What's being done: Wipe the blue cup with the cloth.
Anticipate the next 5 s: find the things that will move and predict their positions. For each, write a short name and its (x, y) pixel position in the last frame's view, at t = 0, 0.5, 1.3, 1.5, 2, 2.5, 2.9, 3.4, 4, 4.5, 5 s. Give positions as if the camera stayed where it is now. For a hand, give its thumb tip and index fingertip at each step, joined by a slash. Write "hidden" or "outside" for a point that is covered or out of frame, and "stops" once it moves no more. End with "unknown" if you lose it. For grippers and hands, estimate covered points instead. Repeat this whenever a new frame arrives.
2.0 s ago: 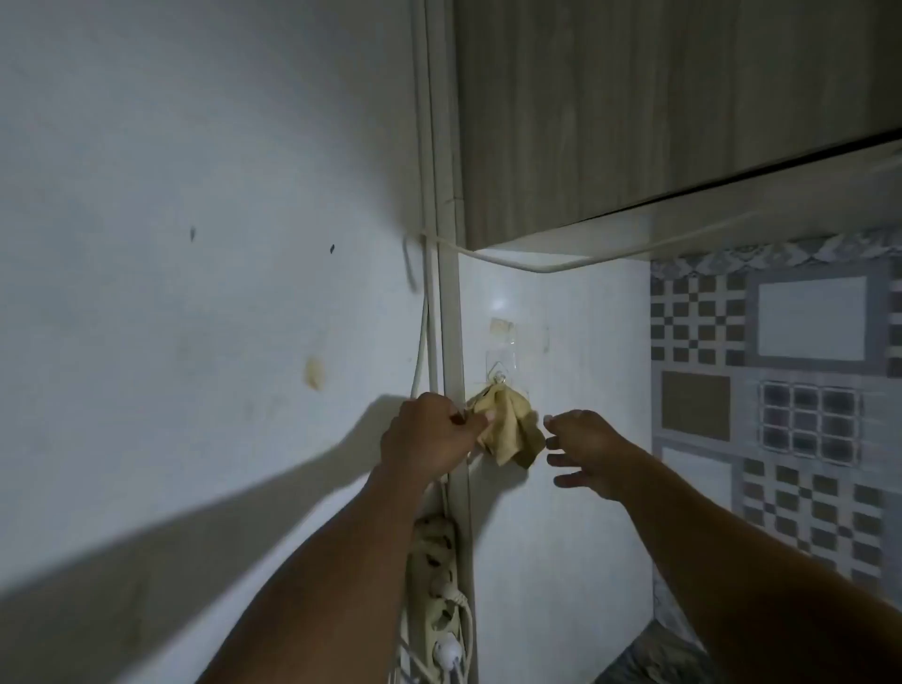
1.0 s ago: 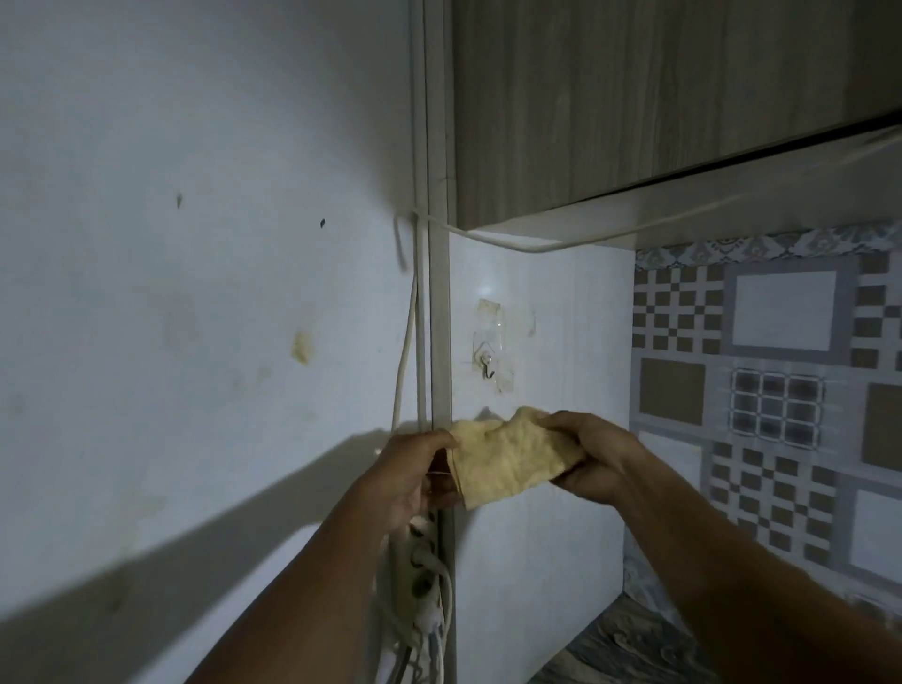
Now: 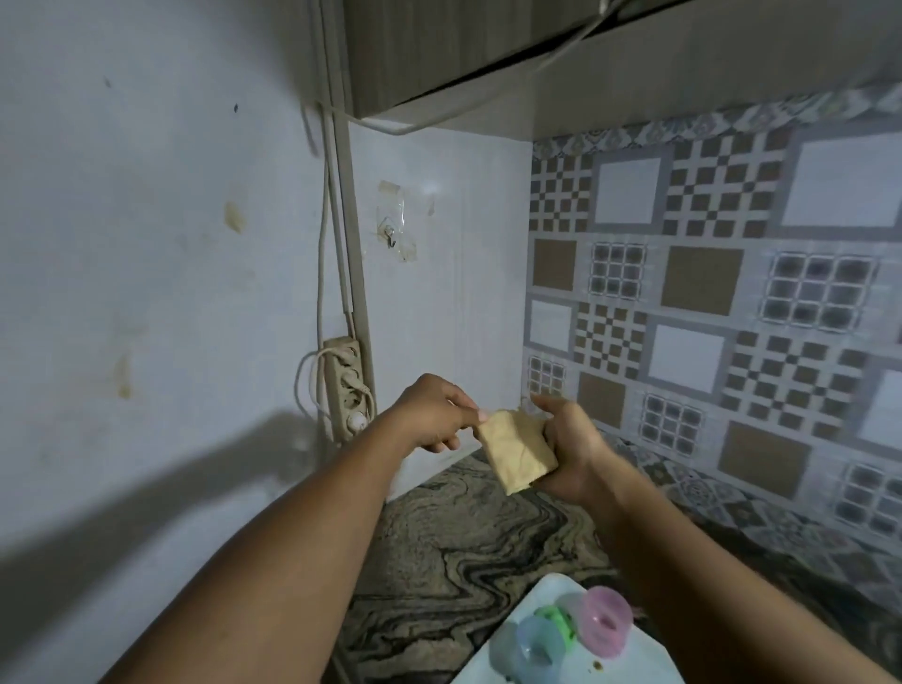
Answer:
yellow cloth: (516, 448) (576, 490) (634, 633) (623, 649) (628, 668) outside (644, 669) (646, 658) (644, 534) (654, 538) (654, 528)
translucent blue cup: (537, 647) (537, 647) (556, 648) (559, 648) (587, 655) (628, 633) (629, 612) (633, 597) (628, 579) (648, 582) (640, 575)
left hand: (484, 416)/(476, 418) (536, 457)/(525, 470) (563, 667)/(543, 669) (553, 649)/(537, 674) (579, 614)/(594, 621) (630, 588)/(637, 595) (635, 574)/(643, 573) (621, 560)/(632, 561) (623, 504)/(603, 557) (639, 538)/(623, 551) (651, 575)/(628, 551)
right hand: (528, 398)/(493, 424) (591, 473)/(574, 469) (668, 601)/(626, 607) (644, 611)/(618, 610) (614, 600)/(578, 608) (641, 608)/(603, 622) (648, 582)/(609, 597) (645, 596)/(602, 611) (673, 541)/(641, 566) (688, 539)/(661, 584) (685, 527)/(668, 570)

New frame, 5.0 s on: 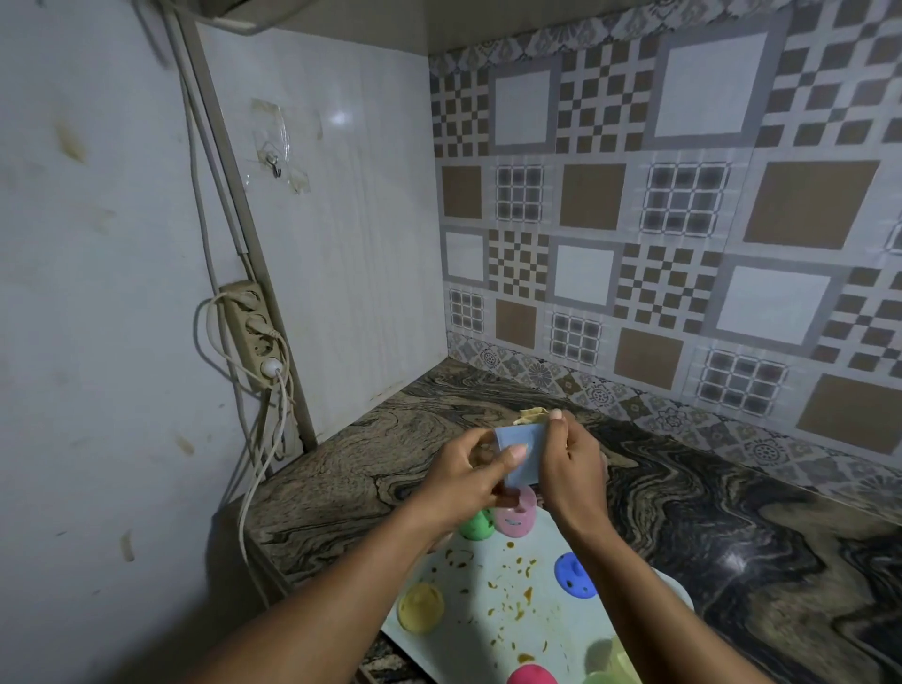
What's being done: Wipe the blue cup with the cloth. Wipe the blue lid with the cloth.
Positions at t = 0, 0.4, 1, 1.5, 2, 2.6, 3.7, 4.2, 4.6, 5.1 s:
yellow cloth: (533, 416) (535, 422) (529, 431) (515, 431) hidden hidden (426, 515) (597, 492) (652, 551) (646, 540)
translucent blue cup: (520, 456) (520, 453) (519, 463) (504, 464) (452, 452) (406, 461) (355, 544) stops
blue lid: (575, 574) (575, 574) (575, 574) (575, 574) (575, 574) (575, 574) (575, 574) (575, 574) (575, 574) (600, 534)
left hand: (528, 454)/(515, 439) (537, 469)/(519, 426) (538, 488)/(511, 418) (512, 485)/(501, 428) (443, 474)/(451, 418) (398, 484)/(405, 425) (356, 564)/(375, 501) (486, 521)/(497, 473) (571, 566)/(586, 547) (590, 532)/(594, 523)
right hand: (558, 411)/(544, 448) (561, 418)/(533, 451) (554, 424)/(532, 457) (539, 428)/(515, 456) (486, 421)/(466, 442) (434, 432)/(421, 447) (428, 502)/(423, 504) (605, 491)/(586, 487) (664, 545)/(636, 532) (633, 493)/(627, 524)

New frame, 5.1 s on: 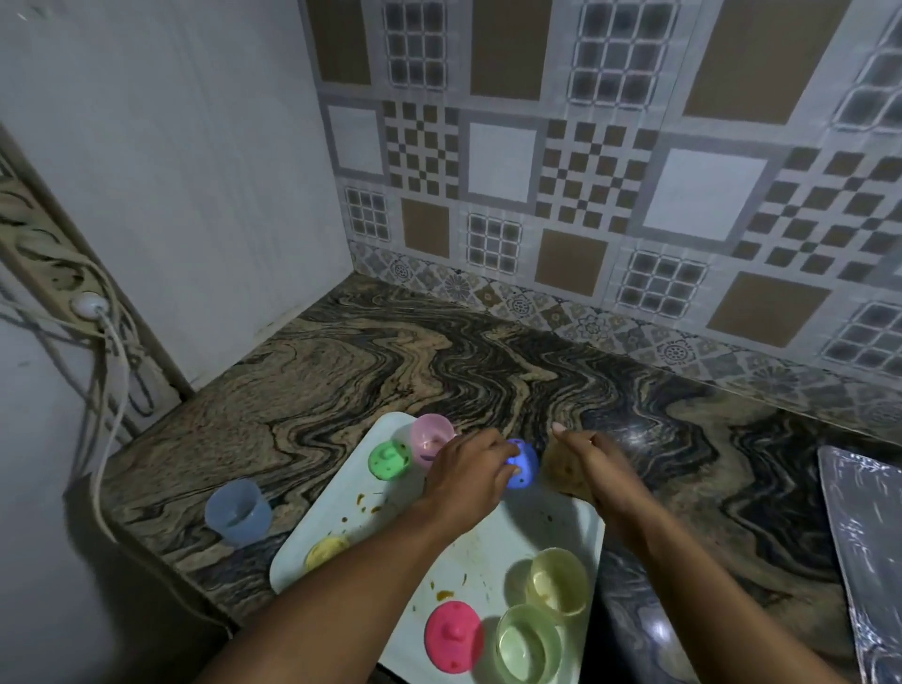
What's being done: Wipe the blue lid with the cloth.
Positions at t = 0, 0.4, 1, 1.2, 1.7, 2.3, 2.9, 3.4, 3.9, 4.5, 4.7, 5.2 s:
yellow cloth: (565, 467) (532, 429) (498, 413) (509, 427) (511, 433) (490, 420) (493, 395) (482, 398) (471, 397) (464, 403) (452, 399) (436, 390)
blue lid: (519, 463) (510, 427) (487, 424) (491, 439) (496, 450) (477, 444) (479, 408) (466, 399) (454, 399) (444, 397) (434, 398) (418, 390)
left hand: (509, 463)/(513, 451) (503, 438)/(498, 428) (476, 428)/(475, 415) (486, 440)/(477, 437) (453, 391)/(452, 421) (448, 358)/(448, 410) (434, 337)/(451, 390) (409, 345)/(436, 380) (392, 344)/(424, 372) (385, 345)/(420, 381) (390, 325)/(413, 372) (351, 330)/(391, 374)
right hand: (553, 420)/(547, 451) (543, 408)/(507, 408) (499, 409)/(489, 397) (502, 424)/(496, 408) (509, 426)/(490, 423) (480, 404)/(470, 404) (488, 385)/(472, 382) (478, 390)/(466, 385) (472, 392)/(465, 384) (469, 390)/(465, 387) (459, 379)/(451, 379) (441, 380)/(431, 375)

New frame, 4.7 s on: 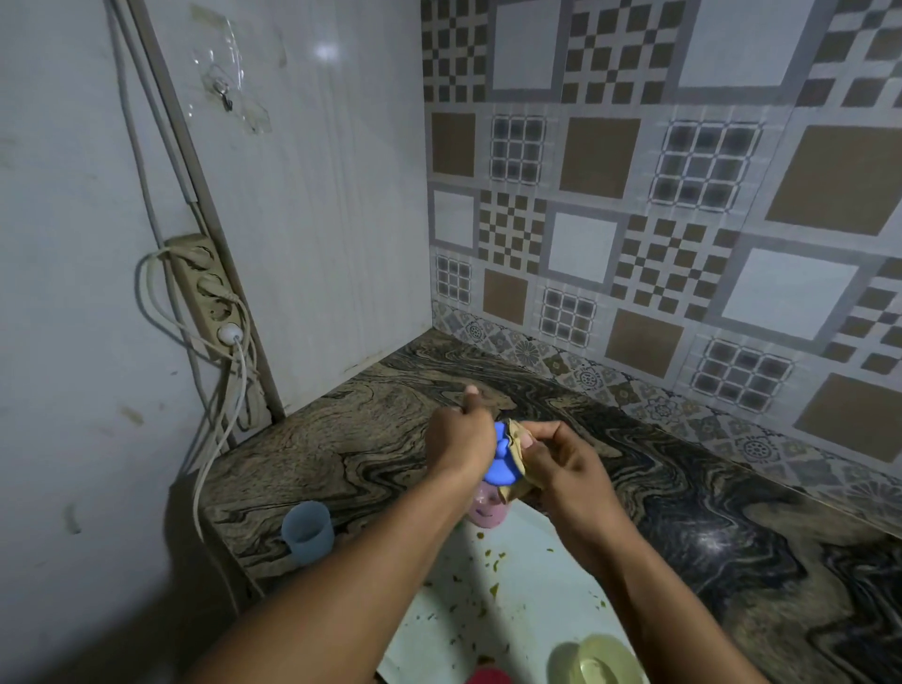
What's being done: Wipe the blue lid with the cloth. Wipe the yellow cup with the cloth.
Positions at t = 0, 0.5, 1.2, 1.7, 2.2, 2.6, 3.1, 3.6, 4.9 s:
yellow cloth: (517, 457) (504, 446) (427, 477) (407, 454) (367, 426) (354, 442) (372, 510) (372, 510) (654, 554)
blue lid: (500, 453) (487, 444) (415, 463) (335, 417) (345, 424) (328, 445) (306, 515) (304, 523) (304, 523)
left hand: (469, 381)/(484, 427) (436, 381)/(465, 425) (372, 403)/(406, 437) (281, 377)/(322, 396) (317, 367)/(336, 404) (328, 431)/(330, 427) (312, 508)/(311, 502) (308, 517)/(310, 508) (591, 633)/(590, 614)
right hand: (526, 438)/(518, 438) (509, 437)/(501, 431) (438, 456)/(435, 453) (426, 445)/(420, 438) (368, 410)/(360, 416) (360, 430)/(346, 437) (381, 487)/(378, 492) (379, 488)/(371, 495) (656, 521)/(646, 526)

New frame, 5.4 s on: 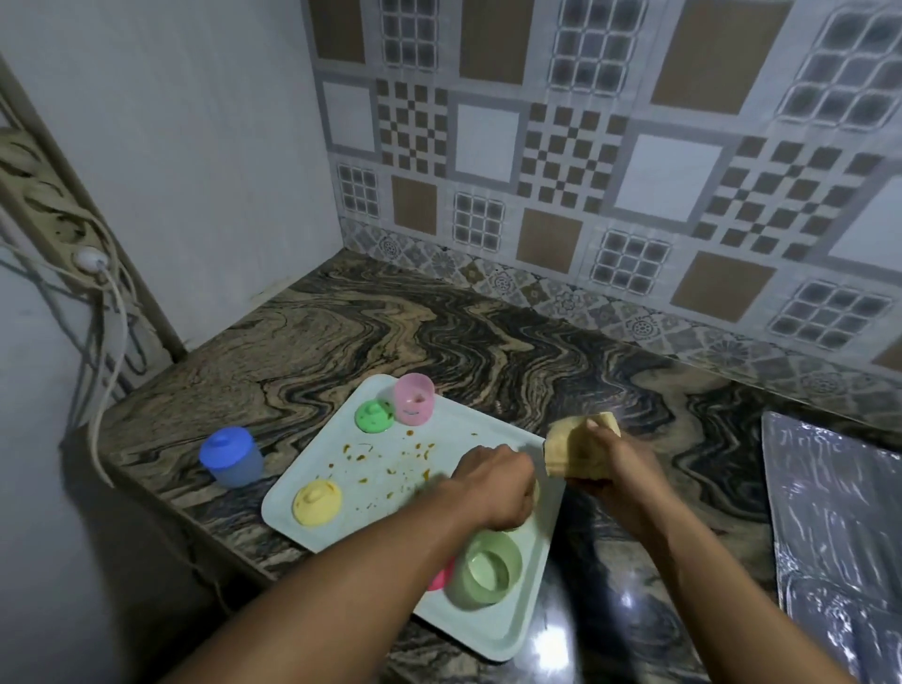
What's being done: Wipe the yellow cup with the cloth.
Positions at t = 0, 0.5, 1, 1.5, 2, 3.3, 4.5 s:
yellow cloth: (579, 446) (469, 392) (385, 416) (337, 411) (341, 391) (342, 369) (352, 310)
translucent yellow cup: (524, 502) (458, 426) (362, 397) (328, 384) (328, 373) (331, 347) (331, 336)
left hand: (522, 492)/(519, 497) (453, 388)/(453, 403) (354, 335)/(350, 376) (303, 337)/(318, 356) (300, 337)/(316, 342) (297, 320)/(304, 338) (305, 317)/(308, 316)
right hand: (585, 424)/(572, 427) (478, 378)/(445, 390) (376, 362)/(356, 374) (332, 351)/(313, 365) (329, 338)/(311, 354) (337, 313)/(320, 343) (343, 293)/(328, 307)

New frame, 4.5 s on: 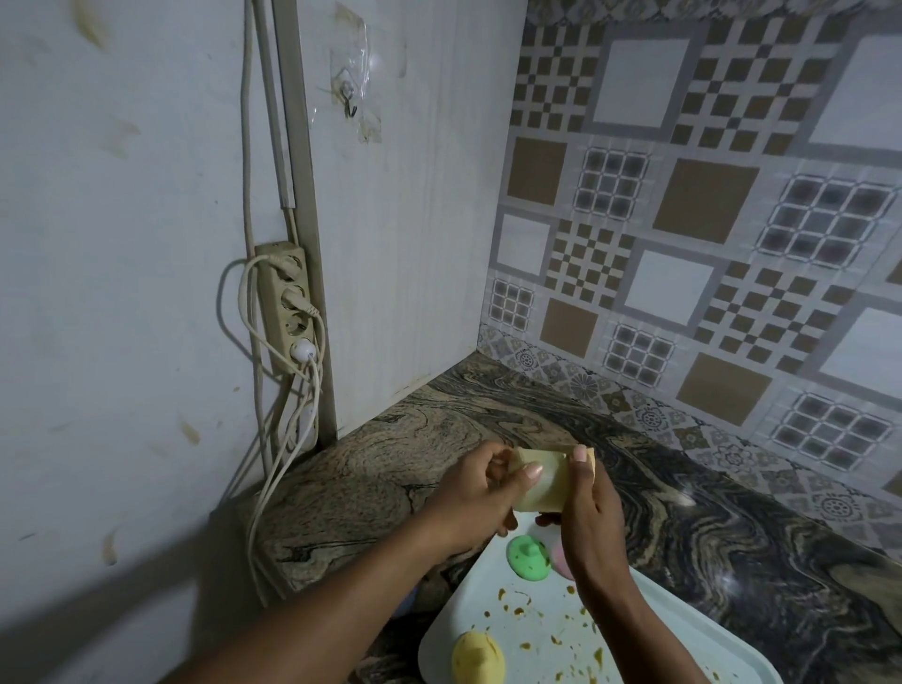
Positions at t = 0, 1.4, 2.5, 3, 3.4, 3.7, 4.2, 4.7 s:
yellow cloth: (586, 464) (564, 463) (566, 472) (560, 476) (555, 480) (538, 498) (554, 505) (546, 473)
translucent yellow cup: (541, 479) (522, 489) (524, 497) (521, 500) (479, 457) (469, 476) (457, 474) (478, 461)
left hand: (537, 463)/(525, 456) (521, 521)/(523, 454) (519, 531)/(529, 471) (516, 527)/(519, 461) (465, 450)/(477, 451) (465, 470)/(457, 461) (446, 446)/(479, 465) (461, 435)/(478, 445)
right hand: (584, 446)/(550, 452) (556, 448)/(527, 466) (557, 447)/(526, 465) (559, 457)/(526, 481) (580, 451)/(547, 458) (566, 470)/(529, 477) (582, 467)/(538, 482) (550, 457)/(530, 457)

